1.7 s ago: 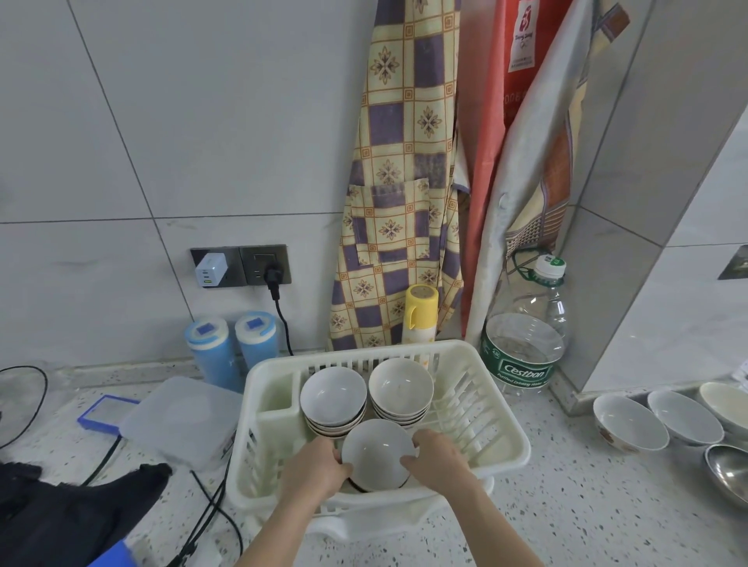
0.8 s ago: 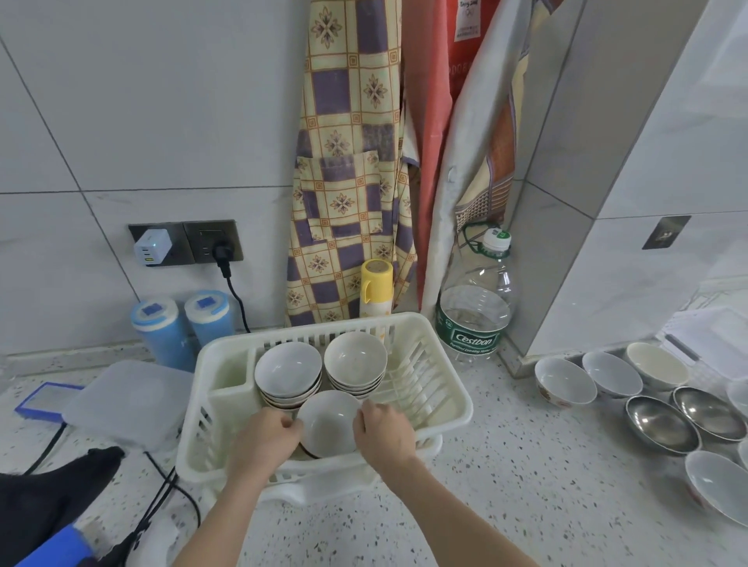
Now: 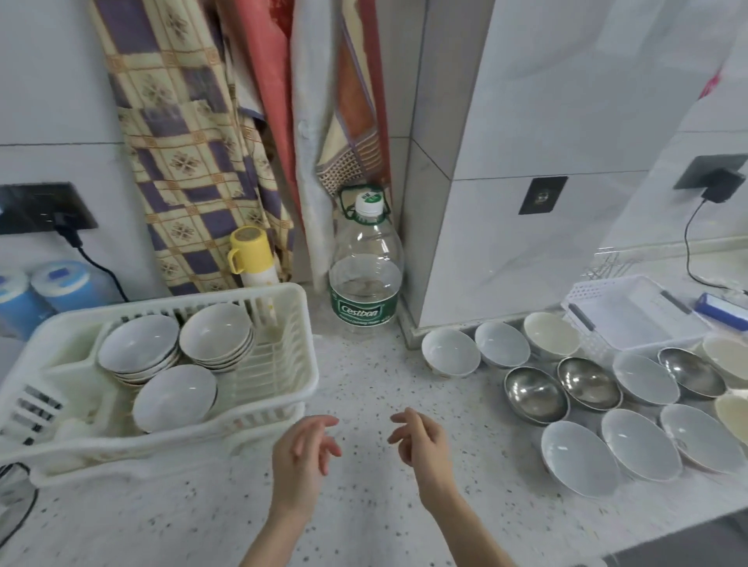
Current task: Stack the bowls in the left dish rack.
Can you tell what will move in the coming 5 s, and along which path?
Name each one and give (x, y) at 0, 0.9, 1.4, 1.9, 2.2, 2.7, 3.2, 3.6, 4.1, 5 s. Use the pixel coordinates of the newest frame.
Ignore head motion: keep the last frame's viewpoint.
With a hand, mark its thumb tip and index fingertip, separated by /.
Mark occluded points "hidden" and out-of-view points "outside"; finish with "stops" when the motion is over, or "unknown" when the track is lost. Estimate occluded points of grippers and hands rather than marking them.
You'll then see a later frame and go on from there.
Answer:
off-white ceramic bowl: (450, 352) (448, 351) (435, 362) (328, 340) (169, 359) (4, 382) (46, 343) (58, 342) (80, 347) (147, 381)
bluish-white ceramic bowl: (580, 458) (574, 458) (552, 453) (425, 382) (310, 359) (182, 363) (172, 385) (167, 395) (173, 396) (157, 420)
left hand: (320, 420)/(337, 428) (446, 376)/(443, 371) (424, 391)/(427, 383) (303, 381)/(311, 368) (146, 405)/(157, 387) outside (28, 388)/(37, 370) (42, 385)/(45, 364) (59, 385)/(58, 366) (113, 397)/(132, 390)
right hand: (408, 408)/(389, 420) (575, 486)/(573, 486) (558, 489)/(551, 484) (436, 423)/(435, 406) (324, 392)/(324, 376) (205, 372)/(203, 354) (201, 380)/(188, 388) (197, 386)/(188, 396) (207, 388)/(203, 407) (185, 377)/(183, 394)

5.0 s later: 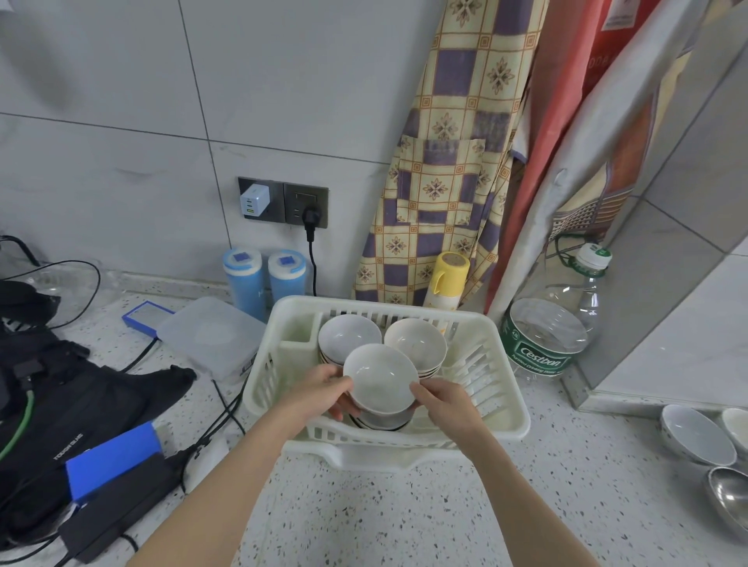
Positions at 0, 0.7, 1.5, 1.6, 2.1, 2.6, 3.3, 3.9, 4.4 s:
left hand: (350, 386)/(358, 382) (355, 393)/(357, 382) (353, 394)/(359, 376) (352, 394)/(359, 376) (350, 386)/(349, 396) (345, 385)/(340, 402) (350, 377)/(342, 397) (429, 449)/(443, 441) (618, 541)/(632, 544)
right hand: (413, 385)/(406, 400) (422, 403)/(414, 416) (417, 403)/(410, 386) (417, 402)/(410, 385) (423, 385)/(418, 399) (417, 390)/(411, 411) (425, 384)/(423, 400) (548, 423)/(531, 414) (703, 524)/(686, 509)

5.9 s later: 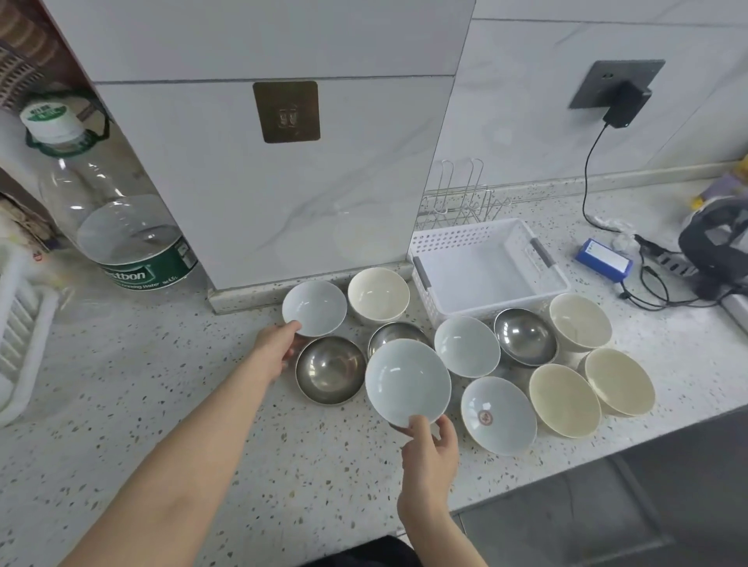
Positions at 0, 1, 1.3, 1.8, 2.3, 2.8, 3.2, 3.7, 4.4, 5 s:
bluish-white ceramic bowl: (314, 307) (160, 344) outside outside outside outside outside outside outside outside
pale blue ceramic bowl: (408, 382) (263, 357) (71, 367) outside outside outside outside outside outside outside
left hand: (299, 326)/(301, 332) (126, 374)/(146, 377) outside outside outside outside outside outside outside outside
right hand: (410, 422)/(419, 406) (287, 383)/(304, 371) (134, 391)/(156, 380) outside outside outside outside outside outside outside

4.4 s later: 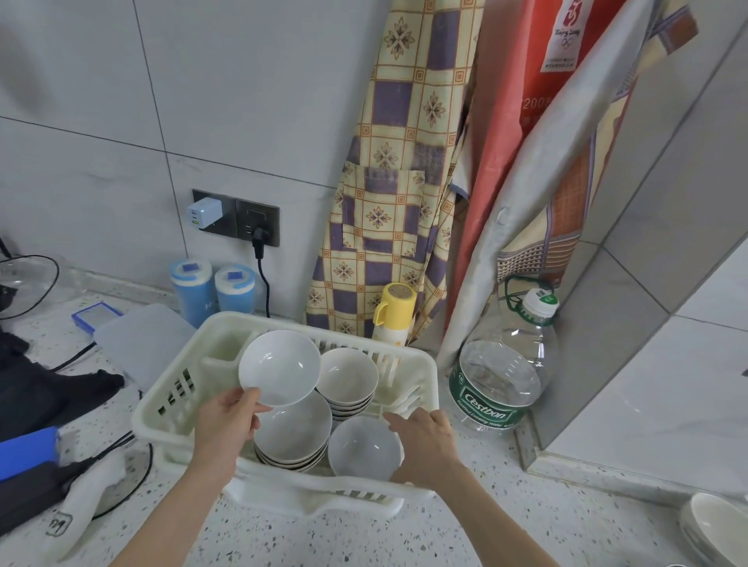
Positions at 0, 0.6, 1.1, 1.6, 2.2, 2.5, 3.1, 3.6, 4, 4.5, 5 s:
bluish-white ceramic bowl: (279, 368) (316, 383) (372, 425) (375, 433) (367, 442) stops
left hand: (255, 394)/(265, 399) (284, 397)/(293, 409) (337, 426)/(346, 450) (350, 452)/(351, 442) (343, 461)/(349, 479) (354, 461)/(346, 481) (351, 460)/(344, 482) (350, 460)/(341, 481) (352, 457)/(344, 471) (381, 499)/(370, 463) outside
right hand: (388, 468)/(384, 411) (401, 396)/(378, 422) (410, 425)/(399, 415) (413, 425)/(406, 429) (406, 427)/(403, 426) (408, 430)/(406, 431) (405, 428)/(401, 433) (402, 460)/(402, 456) (399, 422)/(399, 426) (444, 505)/(435, 468) outside

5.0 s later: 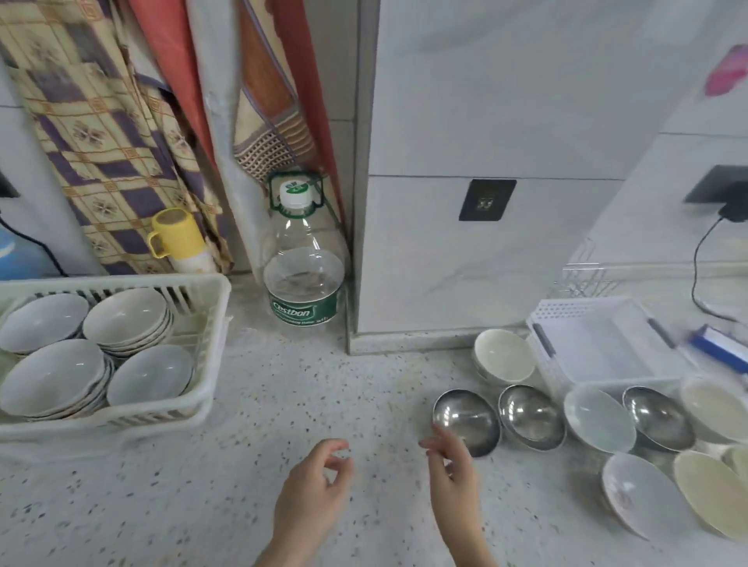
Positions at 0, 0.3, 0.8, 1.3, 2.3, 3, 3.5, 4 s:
white bowl with red emblem: (646, 497) (646, 497) (646, 497) (646, 497) (561, 486) (364, 529) outside outside
pale blue ceramic bowl: (600, 419) (600, 419) (600, 419) (600, 419) (606, 422) (547, 437) (292, 443) (162, 351)
left hand: (350, 455)/(350, 442) (500, 480)/(501, 480) (576, 519)/(574, 520) (655, 529)/(625, 523) (566, 532)/(549, 510) outside/(361, 565) outside outside
right hand: (432, 451)/(425, 427) (572, 461)/(562, 435) (684, 472)/(670, 452) (691, 463)/(698, 469) (629, 453)/(616, 447) (566, 479)/(557, 472) (322, 480)/(311, 479) (178, 371)/(198, 350)

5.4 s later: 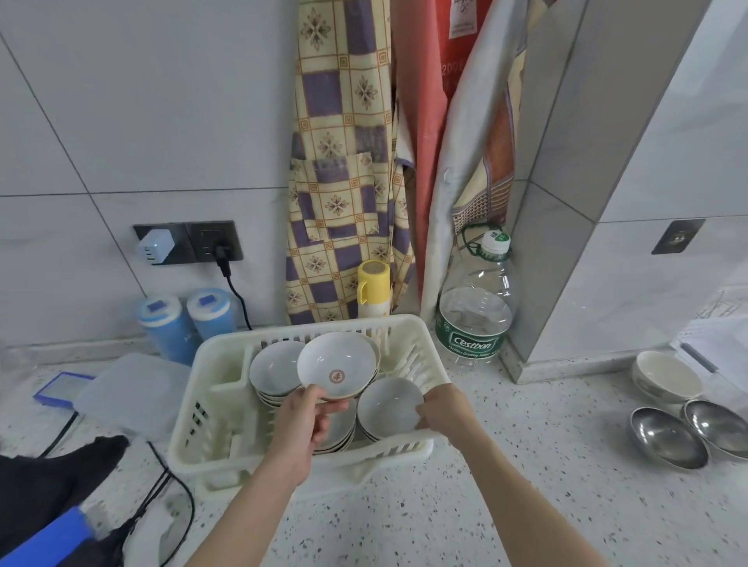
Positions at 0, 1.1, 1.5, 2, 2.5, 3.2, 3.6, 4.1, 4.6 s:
white bowl with red emblem: (337, 365) (392, 384) (395, 391) (391, 402) stops
pale blue ceramic bowl: (390, 407) (389, 426) (389, 426) hidden hidden hidden hidden hidden hidden
left hand: (323, 393)/(331, 387) (364, 390)/(367, 395) (363, 393)/(364, 385) (365, 408)/(364, 412) (367, 416)/(363, 417) (338, 425)/(348, 423) (300, 492)/(312, 494) (443, 543)/(451, 548) (734, 562)/outside
right hand: (430, 415)/(421, 418) (430, 391)/(423, 385) (434, 397)/(429, 394) (432, 407)/(428, 400) (429, 402)/(429, 402) (431, 407)/(435, 385) (411, 487)/(401, 465) (536, 548)/(518, 540) outside

